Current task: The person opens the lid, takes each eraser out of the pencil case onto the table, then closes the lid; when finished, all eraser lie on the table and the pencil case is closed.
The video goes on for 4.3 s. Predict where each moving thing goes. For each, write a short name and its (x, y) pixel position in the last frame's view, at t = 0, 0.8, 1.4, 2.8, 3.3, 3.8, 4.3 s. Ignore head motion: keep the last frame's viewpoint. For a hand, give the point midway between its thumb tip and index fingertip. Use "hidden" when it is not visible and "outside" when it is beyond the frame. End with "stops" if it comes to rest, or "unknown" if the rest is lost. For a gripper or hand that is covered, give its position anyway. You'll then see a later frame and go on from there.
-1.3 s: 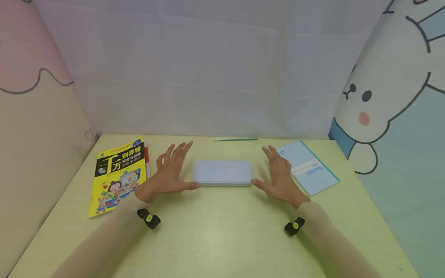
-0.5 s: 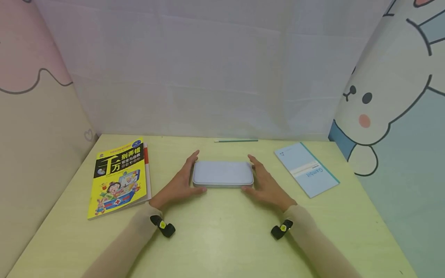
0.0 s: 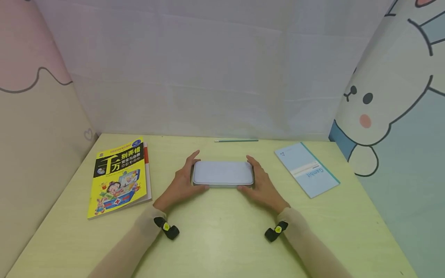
pale blue tin pencil case: (223, 174) (223, 174) (224, 172) (224, 169) (223, 164) stops
right hand: (241, 171) (238, 171) (238, 172) (249, 145) (248, 133) (248, 139) (246, 143)

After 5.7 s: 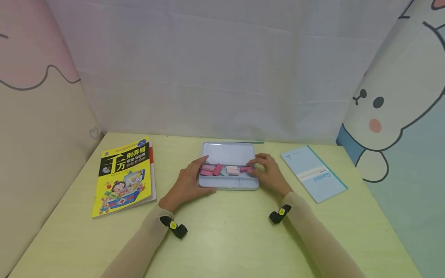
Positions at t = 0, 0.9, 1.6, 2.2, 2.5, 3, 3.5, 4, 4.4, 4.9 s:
dark pink eraser: (245, 169) (249, 167) (259, 165) (262, 167) stops
right hand: (247, 168) (250, 167) (261, 163) (263, 165) (263, 164) (258, 155) (236, 157) (222, 164) (218, 168) (217, 169)

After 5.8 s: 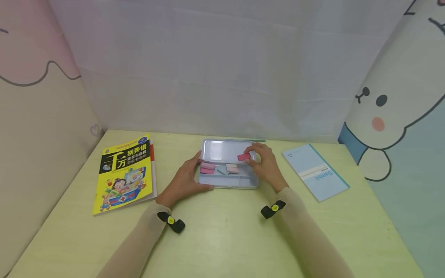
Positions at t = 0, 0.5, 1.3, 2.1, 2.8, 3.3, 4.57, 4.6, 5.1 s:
dark pink eraser: (244, 157) (270, 160) (280, 167) stops
pale pink eraser: (233, 169) (233, 169) (233, 169) (233, 169) (233, 169) (233, 169) (253, 167) (254, 167) (270, 173)
right hand: (245, 158) (270, 159) (281, 167) (258, 163) (235, 167) (229, 166) (250, 168) (252, 168) (272, 172)

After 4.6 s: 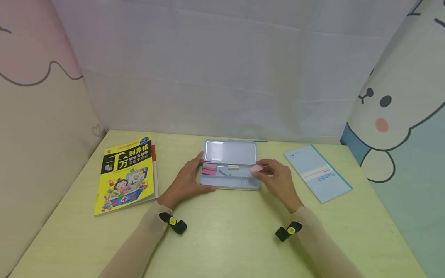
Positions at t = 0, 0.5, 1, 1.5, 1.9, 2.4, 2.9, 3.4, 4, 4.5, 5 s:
pale pink eraser: (257, 168) (272, 174) (266, 177) (266, 177) hidden hidden hidden (267, 177) stops
small white eraser: (234, 167) (234, 167) (234, 167) (234, 167) (234, 167) (234, 167) (233, 166) (233, 168) (251, 164) (270, 167) (279, 178)
right hand: (254, 169) (274, 173) (268, 177) (266, 176) (259, 170) (240, 169) (235, 169) (234, 168) (250, 163) (271, 166) (280, 175)

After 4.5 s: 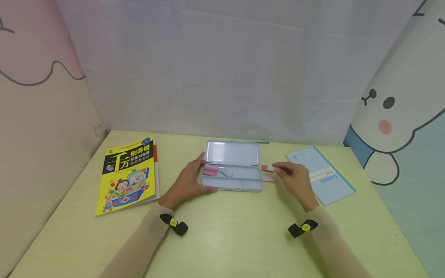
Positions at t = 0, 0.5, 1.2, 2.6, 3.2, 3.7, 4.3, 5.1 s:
small white eraser: (272, 168) (281, 180) (283, 179) stops
right hand: (274, 167) (282, 177) (284, 178) (238, 163) (217, 167) (214, 167) (212, 169) (220, 165)

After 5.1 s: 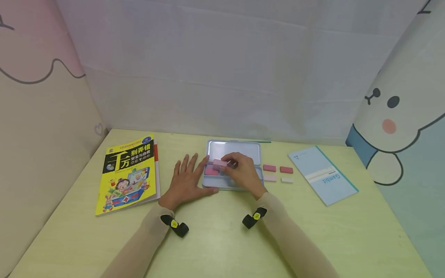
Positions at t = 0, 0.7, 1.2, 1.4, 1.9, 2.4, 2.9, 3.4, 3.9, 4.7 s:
medium pink eraser: (220, 163) (251, 166) (269, 176) (273, 179) (271, 186) stops
right hand: (221, 165) (252, 169) (268, 176) (275, 180) (273, 187) (272, 185) (262, 171) (237, 167) (225, 168) (224, 166)

